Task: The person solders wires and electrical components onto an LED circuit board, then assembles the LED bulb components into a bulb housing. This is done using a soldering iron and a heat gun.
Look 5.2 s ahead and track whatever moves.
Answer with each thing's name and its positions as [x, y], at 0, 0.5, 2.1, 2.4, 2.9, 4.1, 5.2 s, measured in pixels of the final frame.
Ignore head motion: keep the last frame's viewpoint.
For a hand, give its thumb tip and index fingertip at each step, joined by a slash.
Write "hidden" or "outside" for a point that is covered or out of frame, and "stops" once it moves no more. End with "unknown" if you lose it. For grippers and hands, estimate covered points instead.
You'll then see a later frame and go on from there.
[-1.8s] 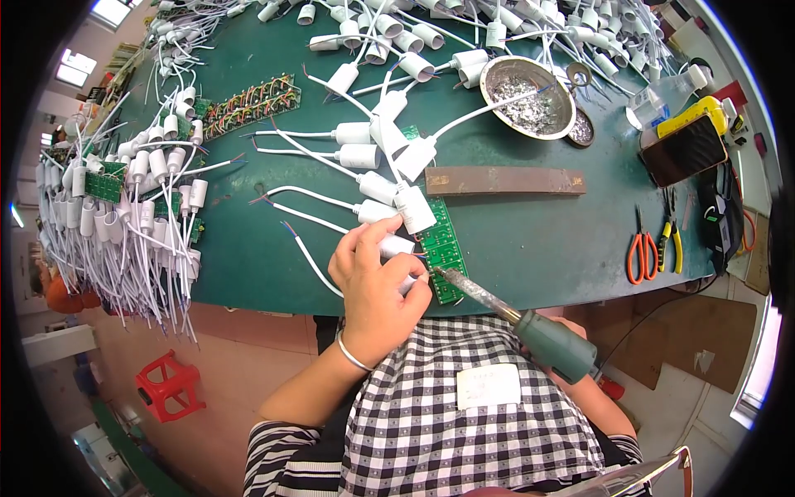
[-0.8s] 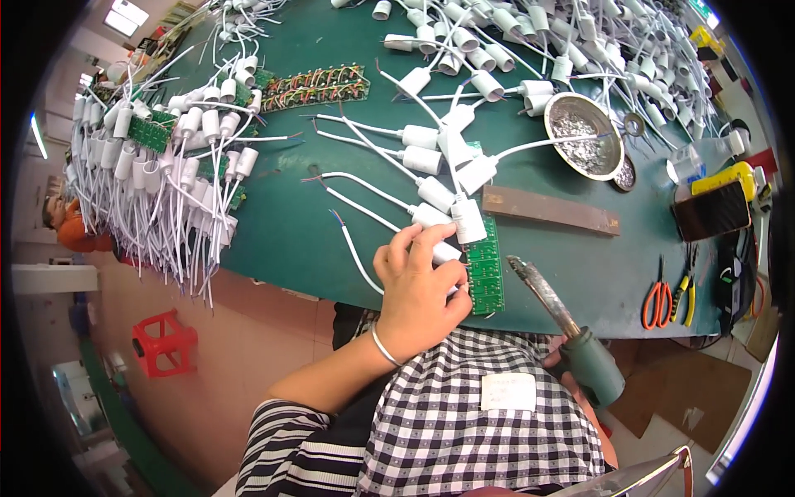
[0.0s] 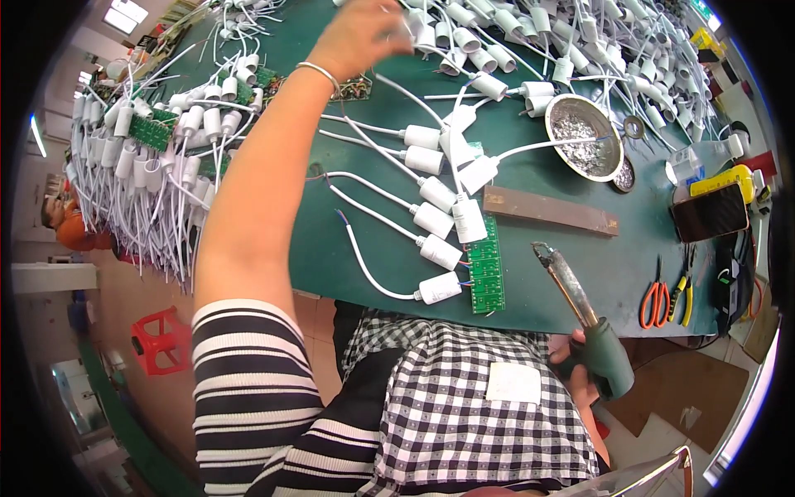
green soldering gun: [601, 343] [588, 345] [568, 368] [558, 366] [549, 369] [565, 368] [591, 366]
white housing with wire: [410, 25] [422, 336] [430, 295] [431, 292] [434, 289] [434, 293] [442, 291]
left hand: [392, 44]/[405, 28] [434, 356]/[438, 327] [449, 305]/[456, 298] [447, 303]/[456, 296] [450, 302]/[459, 295] [446, 308]/[454, 304] [455, 306]/[459, 302]
right hand: [580, 372]/[571, 331] [561, 362]/[556, 342] [548, 379]/[548, 368] [544, 380]/[545, 366] [533, 388]/[542, 367] [547, 382]/[546, 367] [578, 376]/[568, 355]

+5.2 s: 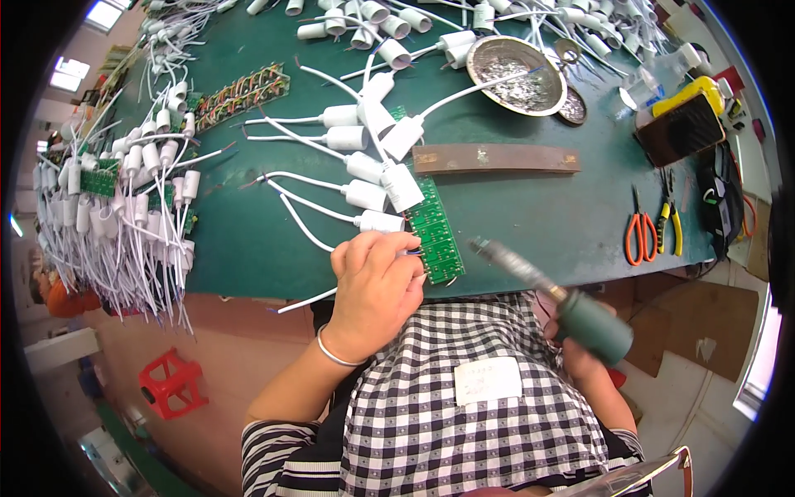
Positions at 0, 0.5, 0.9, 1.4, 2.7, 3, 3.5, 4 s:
green soldering gun: [581, 316] [598, 274] [663, 237] [600, 171] [620, 153] [621, 159] [631, 161] [624, 138]
green circuit board with attached white housings: [425, 199] [425, 199] [425, 199] [411, 201] [336, 165] [326, 154] [91, 142] hidden
white housing with wire: hidden hidden hidden hidden [265, 191] [256, 178] [112, 249] hidden
white housing with wire: [397, 268] [399, 275] [400, 281] hidden [258, 219] [247, 209] [114, 281] hidden
left hand: [411, 281]/[413, 275] [403, 280]/[404, 274] [412, 283]/[413, 266] [443, 291]/[443, 231] [352, 200]/[335, 156] [321, 175]/[319, 162] [61, 174]/[72, 161] unknown
right hand: [568, 329]/[554, 309] [578, 303]/[582, 260] [642, 264]/[632, 227] [613, 198]/[584, 167] [617, 174]/[600, 142] [617, 179]/[598, 150] [631, 178]/[608, 142] [621, 161]/[595, 126]

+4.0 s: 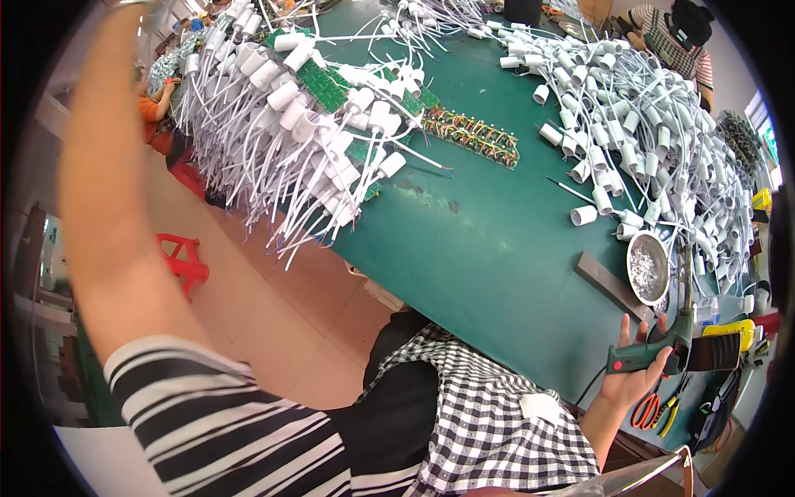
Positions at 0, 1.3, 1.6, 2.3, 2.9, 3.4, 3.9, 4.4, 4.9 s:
green soldering gun: [679, 338] hidden [695, 346] [691, 348] [686, 349] [684, 353] [674, 346] stops
long green circuit board: [473, 129] [473, 129] [473, 129] [484, 151] [519, 213] [560, 240] [545, 290] stops
long green circuit board: [468, 144] [468, 144] [468, 144] [474, 160] [510, 217] [513, 220] [513, 220] [497, 203] [514, 181]
right hand: [670, 350]/[669, 322] [689, 321]/[690, 298] [695, 355]/[693, 337] [679, 363]/[681, 338] [673, 363]/[673, 337] [671, 370]/[671, 344] [661, 366]/[659, 340] stops

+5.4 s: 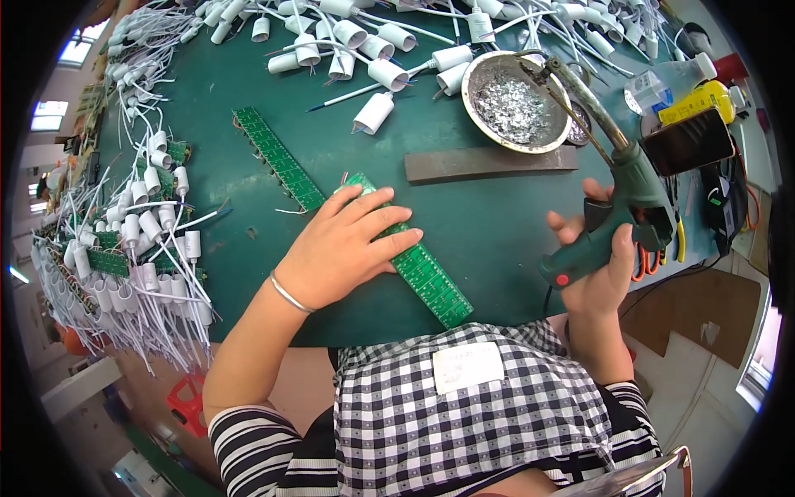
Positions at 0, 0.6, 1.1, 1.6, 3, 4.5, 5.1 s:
green soldering gun: [636, 184] [642, 197] [642, 195] [657, 194] [641, 160] [534, 230] [515, 232]
long green circuit board: [410, 255] [369, 268] [406, 248] [429, 246] stops
brown metal bar: [492, 163] [492, 163] [492, 163] [495, 161] [490, 218] stops
white housing with wire: hidden hidden hidden hidden [390, 203] [352, 207] [352, 207]
left hand: [383, 273]/[417, 234] [383, 286]/[351, 240] [414, 315]/[400, 245] [443, 184]/[437, 146] [396, 222]/[393, 174] [358, 205]/[353, 196] [360, 204]/[354, 198]
right hand: [631, 226]/[608, 183] [634, 236]/[615, 195] [636, 234]/[616, 197] [650, 232]/[630, 193] [639, 207]/[615, 165] [520, 265]/[509, 243] [501, 277]/[498, 237]

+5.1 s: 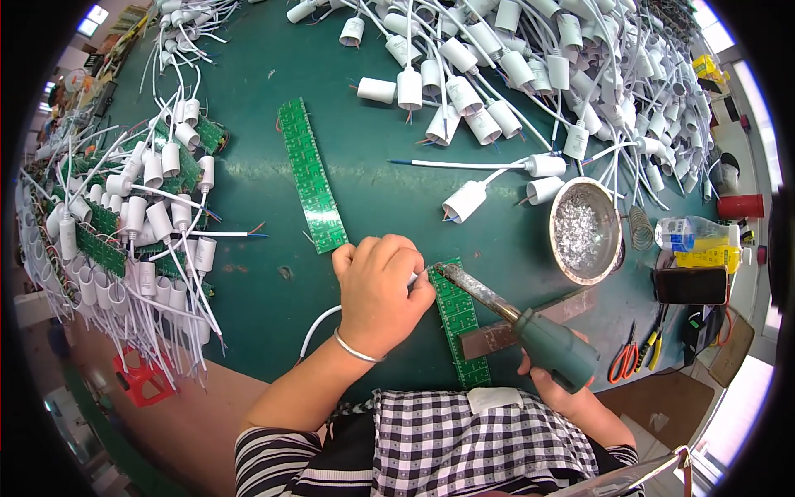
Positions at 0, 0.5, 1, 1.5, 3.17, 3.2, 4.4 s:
green soldering gun: [545, 339] [540, 340] [570, 332] [573, 328] [610, 333] [616, 332] [630, 311]
left hand: [414, 277]/[414, 274] [417, 275]/[415, 274] [417, 275]/[416, 274] [413, 277]/[414, 274] [418, 275]/[420, 273] [420, 274]/[421, 272] outside
right hand: [525, 375]/[528, 338] [523, 368]/[523, 341] [537, 364]/[538, 337] [555, 361]/[549, 319] [599, 364]/[578, 331] [604, 363]/[584, 330] [621, 326]/[610, 301]

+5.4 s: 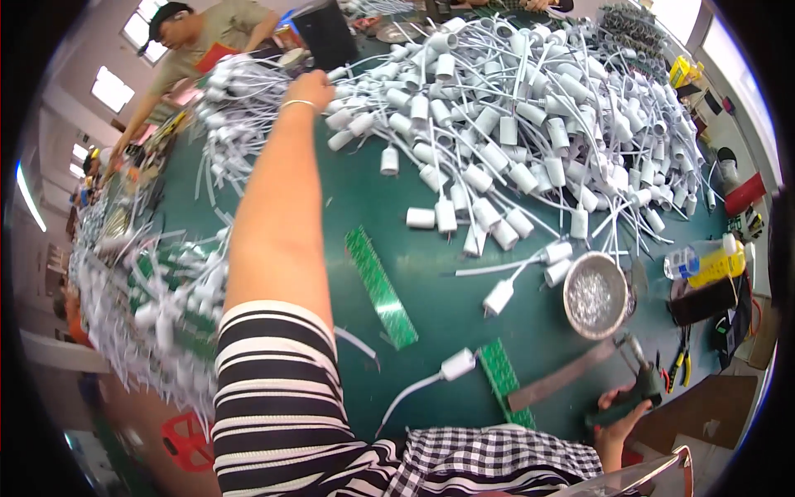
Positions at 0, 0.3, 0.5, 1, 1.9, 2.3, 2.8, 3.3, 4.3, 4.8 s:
green soldering gun: [645, 385] [692, 377] [696, 370] [684, 359] [697, 397] [700, 410] [696, 390] [700, 379] [684, 442] [690, 407]
white housing with wire: hidden hidden hidden hidden [244, 256] [244, 256] [244, 256] [244, 256] [288, 232] outside
white housing with wire: hidden hidden hidden hidden [250, 261] [250, 261] [250, 261] [250, 261] [286, 256] [509, 26]
bunch of white wired housings: [353, 112] [353, 112] [359, 107] [353, 135] [382, 101] [536, 39] [534, 76] [516, 102] [546, 118] [546, 118]
left hand: [332, 89]/[324, 84] [356, 63]/[346, 49] [360, 56]/[350, 42] [352, 77]/[343, 88] [427, 68]/[425, 71] [560, 32]/[531, 30] [382, 121]/[354, 125] [523, 112]/[488, 106] [301, 238]/[308, 232] [471, 42]/[460, 25]
right hand: [652, 404]/[628, 387] [695, 398]/[672, 385] [698, 386]/[672, 379] [687, 376]/[664, 358] [696, 425]/[684, 401] [695, 427]/[684, 406] [692, 410]/[676, 388] [694, 396]/[679, 375] [677, 461]/[665, 437] [688, 424]/[668, 400]

